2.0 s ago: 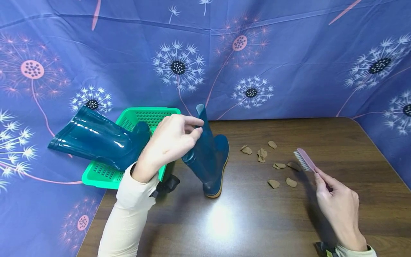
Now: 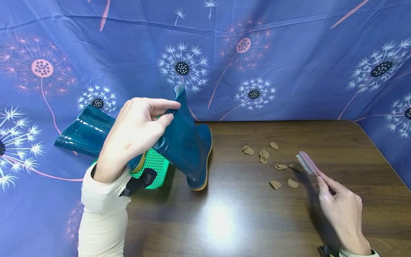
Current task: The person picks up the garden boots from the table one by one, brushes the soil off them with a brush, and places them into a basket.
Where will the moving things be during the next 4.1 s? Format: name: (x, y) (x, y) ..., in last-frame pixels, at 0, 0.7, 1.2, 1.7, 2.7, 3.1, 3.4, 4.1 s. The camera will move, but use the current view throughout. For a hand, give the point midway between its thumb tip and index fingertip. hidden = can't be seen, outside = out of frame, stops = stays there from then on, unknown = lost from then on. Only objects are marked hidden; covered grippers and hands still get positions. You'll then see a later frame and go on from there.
teal rubber boot: (187, 143) (161, 131) (139, 123) (130, 126) (137, 144) (138, 145) (138, 145) (137, 135)
left hand: (180, 109) (150, 89) (120, 77) (112, 87) (119, 119) (124, 121) (122, 122) (159, 142)

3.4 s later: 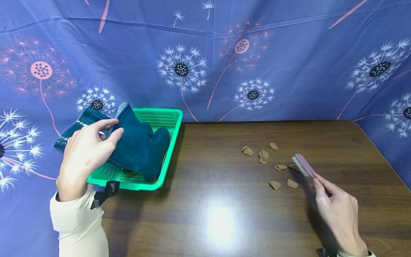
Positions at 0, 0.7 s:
teal rubber boot: (137, 146) (136, 136)
left hand: (121, 123) (158, 144)

